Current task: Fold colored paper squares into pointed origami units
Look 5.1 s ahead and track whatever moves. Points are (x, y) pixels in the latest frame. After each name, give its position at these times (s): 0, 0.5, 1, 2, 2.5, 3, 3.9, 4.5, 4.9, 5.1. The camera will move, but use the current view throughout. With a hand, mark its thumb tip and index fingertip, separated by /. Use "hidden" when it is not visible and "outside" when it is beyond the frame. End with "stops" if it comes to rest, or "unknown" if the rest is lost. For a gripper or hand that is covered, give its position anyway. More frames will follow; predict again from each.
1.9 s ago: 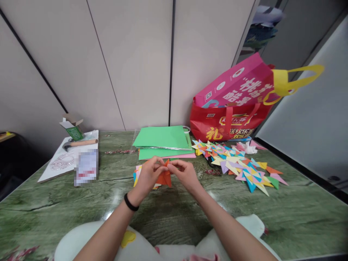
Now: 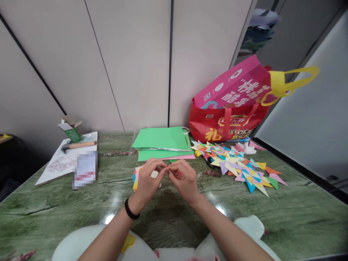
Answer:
orange origami paper: (168, 170) (168, 171) (168, 174) (164, 174) (162, 177) (161, 177) (159, 175) (155, 167) (155, 167) (158, 169)
left hand: (168, 168)/(167, 170) (168, 168)/(168, 171) (166, 165)/(167, 172) (167, 167)/(166, 170) (165, 165)/(164, 167) (162, 162)/(161, 166) (161, 162)/(158, 169) (157, 158)/(156, 165) (158, 159)/(156, 165) (162, 161)/(160, 167)
right hand: (170, 170)/(168, 173) (169, 170)/(168, 173) (168, 168)/(168, 172) (166, 170)/(165, 165) (164, 173)/(165, 170) (160, 177)/(162, 178) (163, 170)/(163, 174) (164, 169)/(161, 171) (167, 167)/(166, 165) (162, 174)/(164, 167)

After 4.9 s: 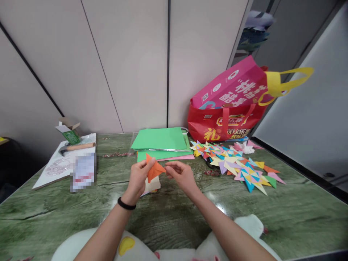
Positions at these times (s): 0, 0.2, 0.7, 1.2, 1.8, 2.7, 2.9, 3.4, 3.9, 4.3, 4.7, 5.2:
orange origami paper: (155, 168) (158, 170) (158, 170) (160, 170) (156, 171) (160, 176) (160, 177) (161, 174) (164, 171) stops
left hand: (157, 160)/(156, 166) (161, 162)/(160, 168) (161, 161)/(161, 166) (162, 162)/(161, 162) (158, 161)/(157, 156) (165, 169)/(163, 160) (164, 166)/(165, 158) (166, 168)/(165, 156) (164, 163)/(163, 158) (165, 166)/(163, 158) (164, 164)/(162, 157) (162, 162)/(161, 159)
right hand: (166, 168)/(165, 166) (162, 175)/(164, 168) (165, 170)/(164, 167) (167, 167)/(167, 165) (164, 172)/(165, 164) (163, 176)/(161, 164) (164, 175)/(161, 162) (164, 175)/(161, 161) (165, 172)/(164, 162) (168, 168)/(166, 161) stops

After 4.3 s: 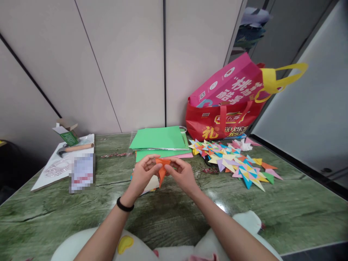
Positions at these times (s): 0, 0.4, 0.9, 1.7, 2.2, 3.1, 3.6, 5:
left hand: (163, 165)/(160, 157) (161, 163)/(159, 156) (159, 161)/(159, 158) (159, 160)/(160, 161) (162, 163)/(163, 166) (163, 168)/(161, 166) (164, 168)/(160, 163) (166, 170)/(164, 163)
right hand: (166, 167)/(163, 160) (166, 166)/(164, 159) (166, 166)/(164, 161) (164, 170)/(165, 163) (162, 171)/(165, 168) (167, 175)/(162, 173) (166, 177)/(165, 171) (166, 169)/(166, 165)

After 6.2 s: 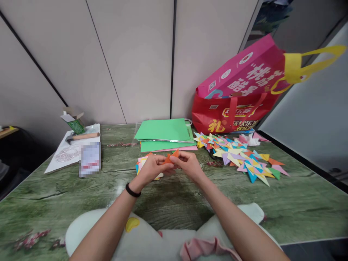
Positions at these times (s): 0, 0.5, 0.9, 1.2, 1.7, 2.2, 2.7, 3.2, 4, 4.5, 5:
orange origami paper: (171, 158) (174, 162) (175, 162) (176, 164) (175, 161) (172, 158) (167, 155) (166, 154) (170, 159) (166, 160) (165, 161)
left hand: (176, 166)/(174, 167) (181, 168)/(176, 173) (180, 172)/(176, 173) (176, 175)/(176, 174) (180, 170)/(180, 172) (178, 167)/(176, 168) (174, 161)/(172, 159) (174, 159)/(172, 157) (171, 156)/(171, 153) (168, 156)/(168, 152) (165, 153)/(165, 150)
right hand: (170, 157)/(172, 162) (173, 154)/(178, 164) (173, 154)/(179, 163) (173, 154)/(180, 163) (171, 156)/(179, 165) (170, 158)/(173, 162) (171, 158)/(174, 161) (171, 156)/(172, 160) (174, 152)/(171, 153) (167, 161)/(165, 152) (170, 163)/(165, 153)

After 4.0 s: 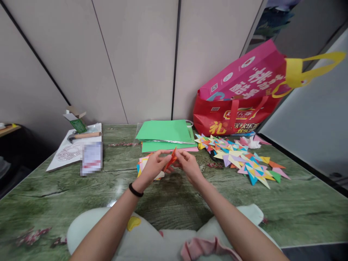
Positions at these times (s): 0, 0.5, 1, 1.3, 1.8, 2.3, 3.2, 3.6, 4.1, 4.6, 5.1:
orange origami paper: (171, 159) (168, 160) (167, 161) (167, 162) (166, 162) (164, 160) (166, 161) (167, 158) (166, 158) (167, 156) (169, 155)
left hand: (173, 157)/(172, 153) (170, 156)/(169, 152) (167, 153)/(167, 150) (170, 155)/(168, 150) (169, 157)/(168, 154) (166, 151)/(164, 153) (167, 149)/(173, 156) (173, 160)/(171, 152) (172, 158)/(169, 151) (171, 159)/(171, 152) (172, 156)/(170, 155)
right hand: (175, 152)/(173, 154) (168, 161)/(167, 152) (171, 164)/(166, 153) (170, 163)/(165, 153) (172, 156)/(168, 158) (171, 160)/(171, 151) (172, 159)/(174, 153) (174, 157)/(171, 153) (173, 159)/(171, 159) (171, 160)/(172, 157) (173, 157)/(171, 155)

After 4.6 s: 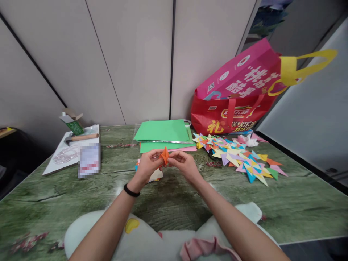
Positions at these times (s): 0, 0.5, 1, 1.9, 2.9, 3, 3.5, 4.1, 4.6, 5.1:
orange origami paper: (165, 157) (167, 156) (168, 155) (164, 159) (166, 157) (166, 158) (162, 158) (166, 163) (168, 167) (169, 170)
left hand: (169, 159)/(168, 153) (169, 157)/(168, 156) (171, 161)/(168, 154) (169, 165)/(168, 160) (169, 158)/(167, 155) (169, 159)/(165, 158) (167, 156)/(164, 156) (164, 153)/(163, 148) (168, 160)/(166, 159) (169, 162)/(167, 165)
right hand: (168, 161)/(169, 157) (171, 158)/(169, 156) (172, 158)/(171, 157) (169, 161)/(167, 164) (169, 160)/(168, 161) (168, 160)/(167, 162) (167, 163)/(166, 157) (169, 160)/(168, 159) (169, 162)/(167, 162) (168, 164)/(167, 166)

